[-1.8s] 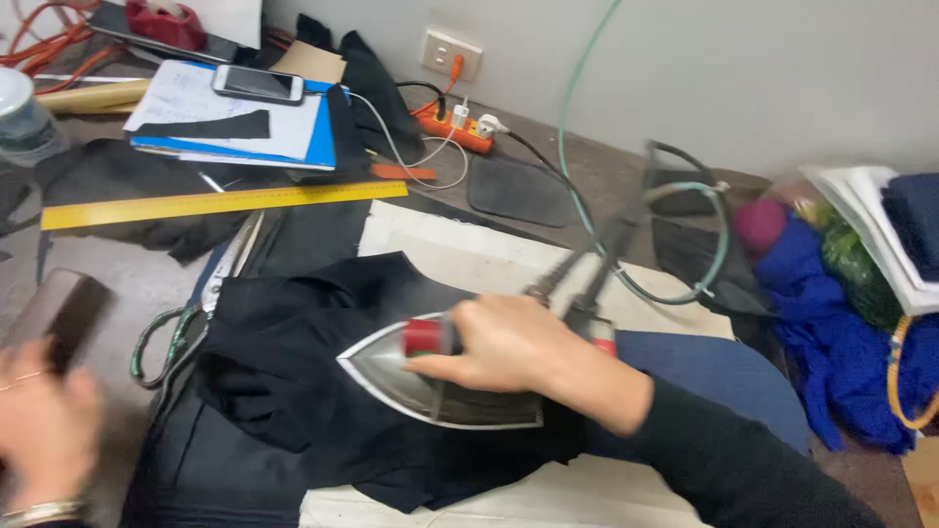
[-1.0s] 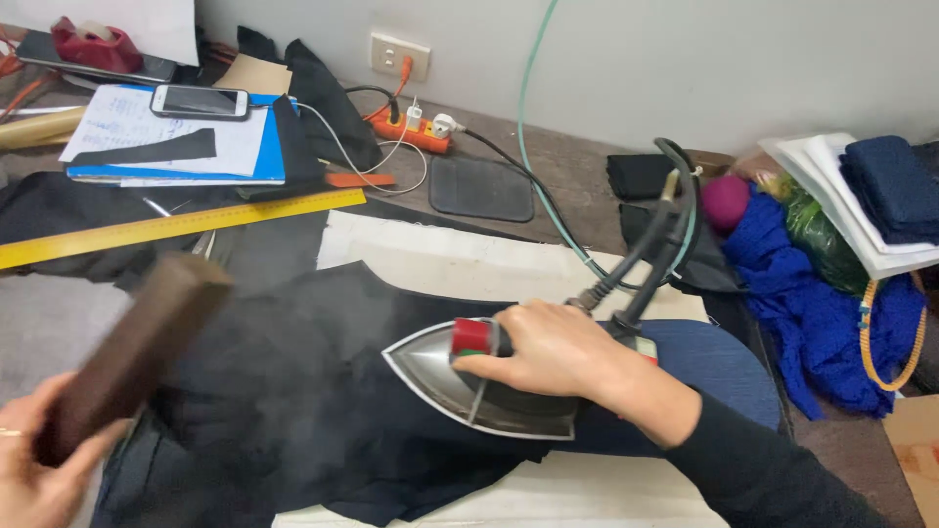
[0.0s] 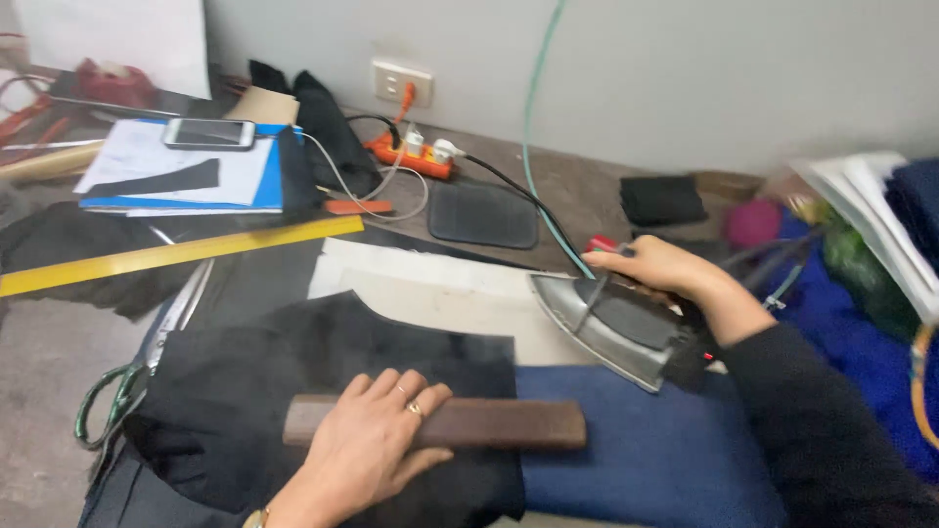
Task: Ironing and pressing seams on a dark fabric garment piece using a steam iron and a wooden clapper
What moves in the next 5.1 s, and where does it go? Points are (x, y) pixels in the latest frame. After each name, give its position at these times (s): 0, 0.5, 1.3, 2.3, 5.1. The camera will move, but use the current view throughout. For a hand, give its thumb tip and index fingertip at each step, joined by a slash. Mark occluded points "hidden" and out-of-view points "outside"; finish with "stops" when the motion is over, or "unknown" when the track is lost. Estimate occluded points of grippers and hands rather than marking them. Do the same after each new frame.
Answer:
steam iron with red knob: (622, 323) (512, 236) stops
wooden clapper block: (436, 422) (426, 408) (403, 385) (183, 332) (332, 265)
left hand: (452, 454)/(445, 393) (448, 402)/(454, 394) (425, 427)/(423, 349) (233, 337)/(213, 292) unknown
right hand: (579, 255)/(637, 280) (482, 199)/(517, 223) (609, 339)/(598, 343) (582, 363)/(569, 370) (823, 405)/(808, 390)

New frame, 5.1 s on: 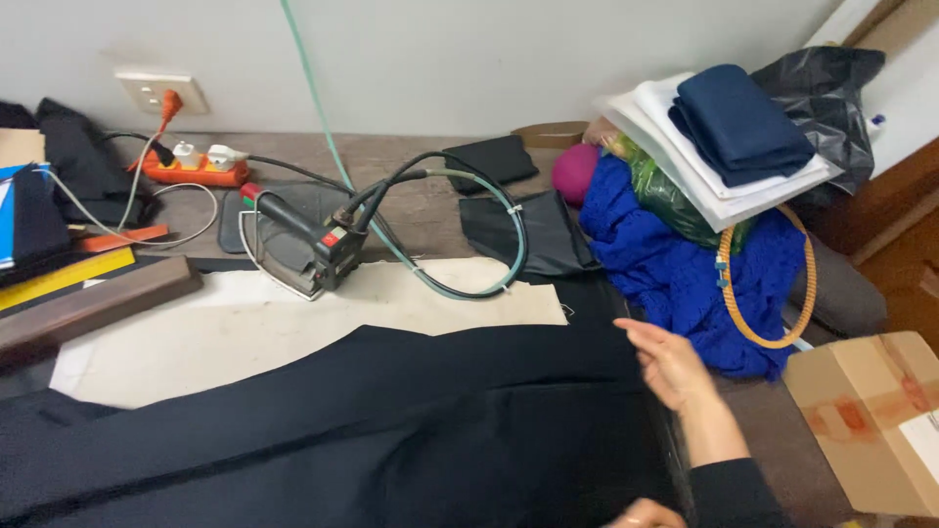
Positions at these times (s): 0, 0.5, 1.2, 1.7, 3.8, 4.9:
dark fabric garment piece: hidden (326, 433) (339, 435) (336, 433) (270, 448) (272, 457)
right hand: (627, 336)/(618, 323) (592, 357)/(577, 391) (630, 338)/(630, 338) (596, 348)/(602, 344) (476, 414)/(471, 361) (494, 428)/(479, 365)

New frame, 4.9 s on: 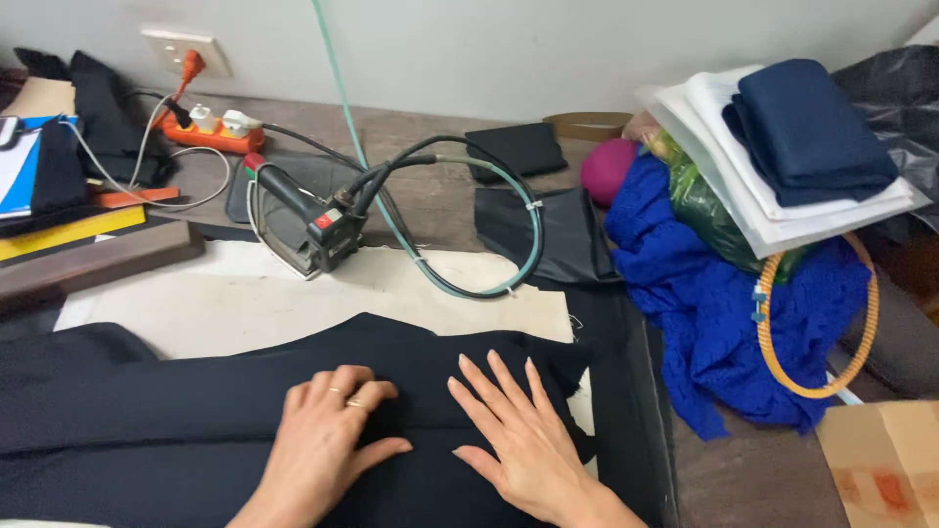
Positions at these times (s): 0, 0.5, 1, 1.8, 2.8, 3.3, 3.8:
steam iron with red knob: (304, 217) (304, 217) (294, 222) (610, 459) (515, 469) (469, 469) (378, 452)
left hand: (409, 446)/(395, 392) (395, 450)/(377, 390) (317, 384)/(342, 390) (393, 443)/(378, 384) (332, 454)/(319, 389) (315, 455)/(297, 373) (91, 340)/(92, 308)
right hand: (458, 451)/(449, 381) (345, 247)/(345, 217) (253, 182)/(280, 204) (632, 434)/(619, 425) (499, 473)/(570, 456) (454, 460)/(527, 440) (381, 449)/(456, 429)

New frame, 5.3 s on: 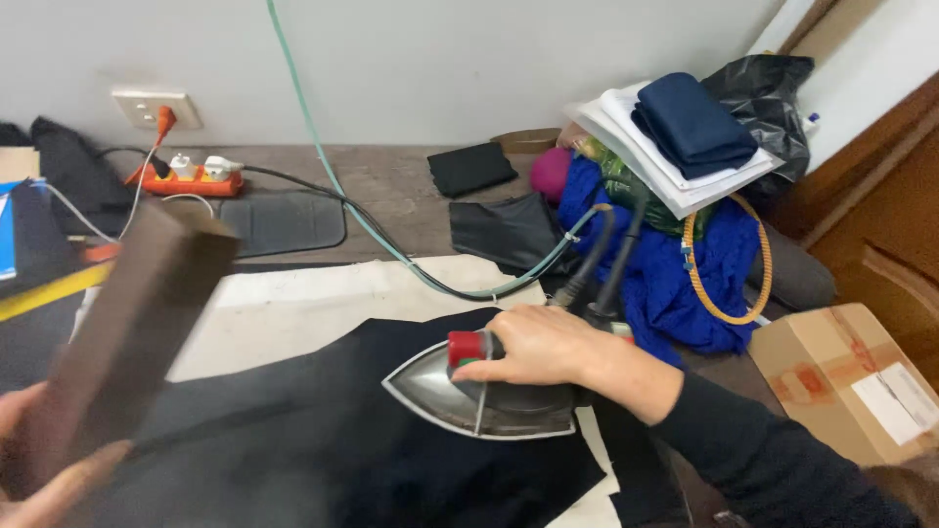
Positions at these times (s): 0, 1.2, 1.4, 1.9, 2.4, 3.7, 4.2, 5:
steam iron with red knob: (491, 384) (457, 252) (371, 259) (343, 262) stops
wooden clapper block: (117, 359) (491, 381) (470, 385) (461, 391) (346, 372) (190, 323) stops
left hand: (122, 452)/(68, 387) (497, 409)/(484, 361) (482, 381)/(485, 362) (481, 379)/(485, 366) (360, 404)/(355, 348) (454, 406)/(441, 365) (451, 404)/(447, 391) (460, 399)/(453, 395)
right hand: (453, 379)/(514, 361) (428, 229)/(440, 232) (340, 236)/(365, 244) (328, 240)/(337, 230) (532, 301)/(525, 312) (528, 399)/(525, 392) (529, 395)/(528, 394) (526, 391)/(528, 393)

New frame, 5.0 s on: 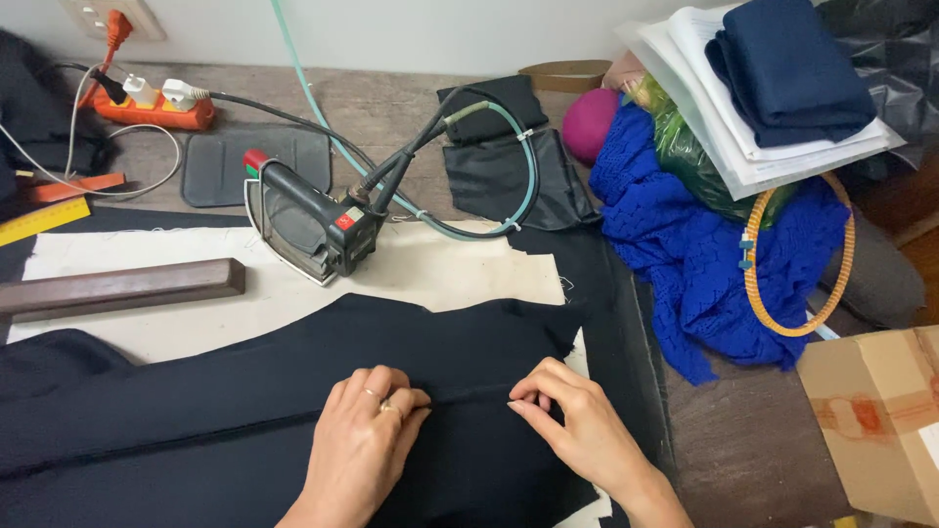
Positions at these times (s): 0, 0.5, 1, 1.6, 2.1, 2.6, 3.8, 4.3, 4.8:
left hand: (430, 407)/(422, 402) (452, 416)/(442, 402) (460, 406)/(458, 408) (462, 403)/(460, 405) (269, 444)/(286, 424) (398, 440)/(409, 398) (443, 448)/(449, 409) (444, 435)/(450, 419) (449, 421)/(450, 414)
right hand: (511, 406)/(514, 406) (513, 404)/(509, 405) (515, 397)/(508, 398) (478, 410)/(469, 398) (501, 406)/(495, 403) (500, 409)/(487, 405) (497, 393)/(507, 386) (357, 235)/(363, 225) (266, 203)/(302, 205)

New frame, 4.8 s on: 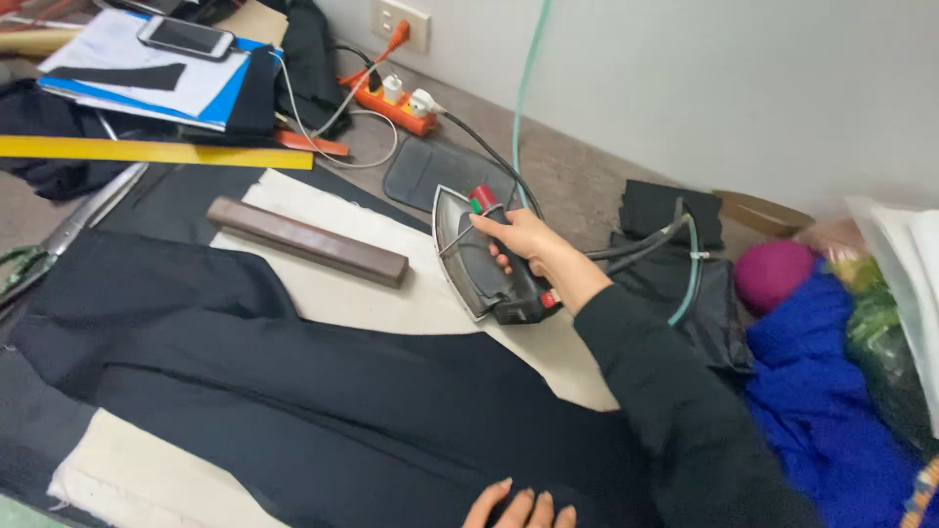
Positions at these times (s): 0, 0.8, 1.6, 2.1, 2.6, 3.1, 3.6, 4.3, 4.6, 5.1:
steam iron with red knob: (493, 260) outside outside outside outside outside outside (473, 494) (446, 485) (383, 452)
left hand: (572, 511)/(575, 505) outside/(574, 511) (334, 436)/(366, 406) (294, 423)/(323, 388) (291, 416)/(318, 380) (258, 398)/(283, 365) (206, 378)/(224, 343) (161, 356)/(188, 321) (160, 343)/(205, 302) (139, 328)/(180, 307)
right hand: (470, 217)/(489, 227) outside outside outside outside (562, 524)/outside (546, 519)/(597, 517) (462, 477)/(546, 495) (438, 467)/(516, 485) (369, 437)/(457, 443)

